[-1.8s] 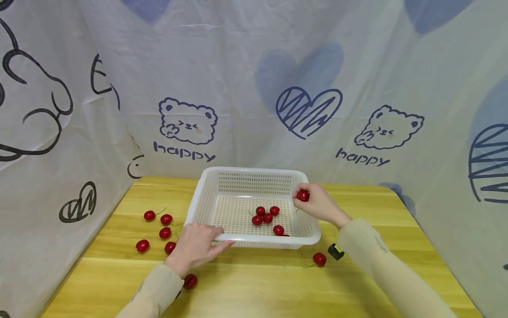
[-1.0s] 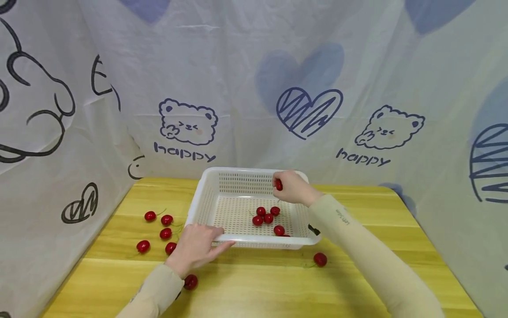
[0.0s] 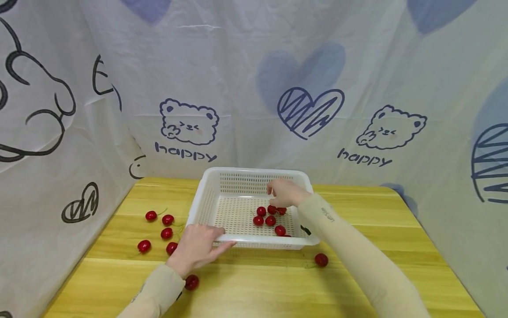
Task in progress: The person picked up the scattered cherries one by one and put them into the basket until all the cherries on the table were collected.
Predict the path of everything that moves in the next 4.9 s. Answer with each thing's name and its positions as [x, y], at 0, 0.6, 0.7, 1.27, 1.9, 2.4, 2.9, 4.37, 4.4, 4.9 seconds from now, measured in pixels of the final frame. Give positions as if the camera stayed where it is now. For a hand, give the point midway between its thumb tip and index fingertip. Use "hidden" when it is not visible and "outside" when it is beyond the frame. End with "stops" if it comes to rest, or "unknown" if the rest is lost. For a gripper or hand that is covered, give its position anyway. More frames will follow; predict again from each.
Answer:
red cherry: [321, 260] [321, 260] [321, 260] [321, 260] [321, 260] [321, 260] [321, 260] [328, 257] [327, 257] [334, 249]
right hand: [267, 196] [269, 198] [271, 199] [282, 212] [311, 220] [321, 227] [313, 244] [317, 256] [317, 256] [322, 249]

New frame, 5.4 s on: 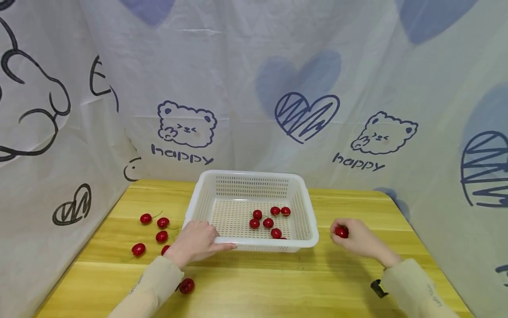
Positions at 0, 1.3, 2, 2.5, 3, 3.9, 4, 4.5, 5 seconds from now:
white plastic basket: [252, 212] [252, 212] [252, 212] [252, 212] [252, 212] [252, 212] [251, 211] [274, 213] [292, 215]
red cherry: [341, 231] [288, 190] [268, 187] [268, 191] [302, 217] stops
left hand: [225, 241] [225, 242] [230, 236] [231, 235] [229, 237] [226, 241] [226, 241] [245, 245] [266, 241]
right hand: [325, 232] [278, 195] [262, 192] [263, 197] [262, 200] [272, 239] [274, 243] [293, 247] [313, 249]

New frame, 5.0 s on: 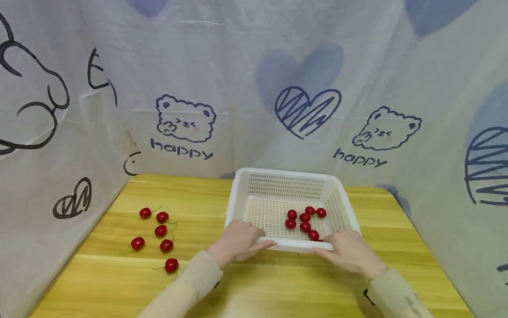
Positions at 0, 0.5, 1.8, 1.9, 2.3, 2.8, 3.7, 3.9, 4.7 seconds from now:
white plastic basket: [291, 211] [287, 209] [281, 210] stops
red cherry: [171, 265] hidden hidden hidden hidden hidden [169, 266] [169, 260] [201, 219]
left hand: [264, 237] [214, 217] [185, 266] [184, 267] [181, 267] [180, 265] [174, 263] [173, 257] [205, 220]

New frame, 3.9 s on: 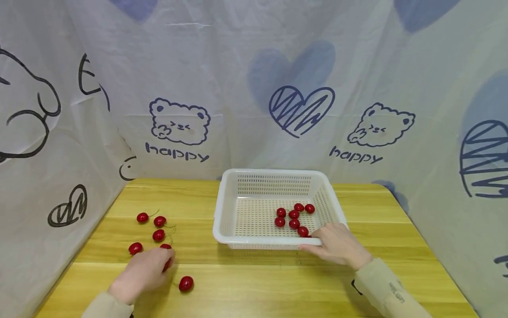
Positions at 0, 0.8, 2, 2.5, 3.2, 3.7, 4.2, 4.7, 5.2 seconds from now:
red cherry: [167, 264] [198, 222] [259, 191] [261, 195] [239, 232] stops
left hand: [172, 261] [202, 222] [258, 194] [262, 196] [262, 204] [255, 200] [226, 190] [192, 203] [165, 223]

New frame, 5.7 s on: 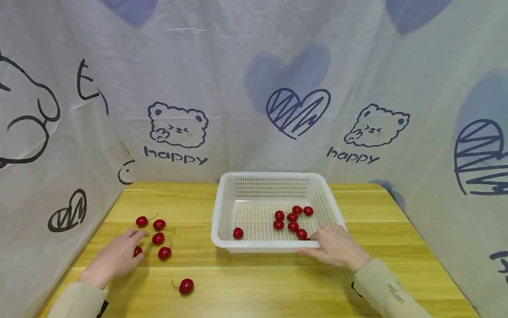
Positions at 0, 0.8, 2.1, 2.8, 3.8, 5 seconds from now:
red cherry: [137, 252] [139, 253] [140, 257] [145, 248] [198, 203] [251, 201]
left hand: [151, 240] [151, 247] [144, 259] [150, 249] [200, 205] [248, 204]

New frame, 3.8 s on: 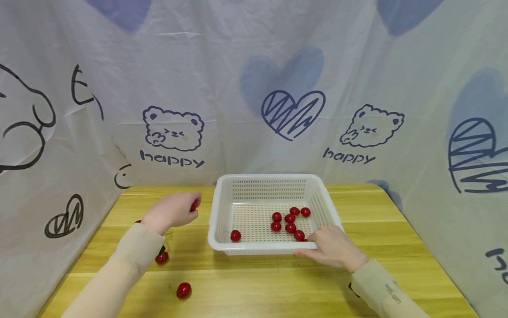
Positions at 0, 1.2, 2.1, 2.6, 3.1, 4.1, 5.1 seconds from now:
red cherry: [194, 206] [247, 203] [259, 205] [262, 204] [258, 206] [265, 217] [265, 217]
left hand: [196, 208] [245, 206] [255, 210] [259, 208] [253, 211] unknown

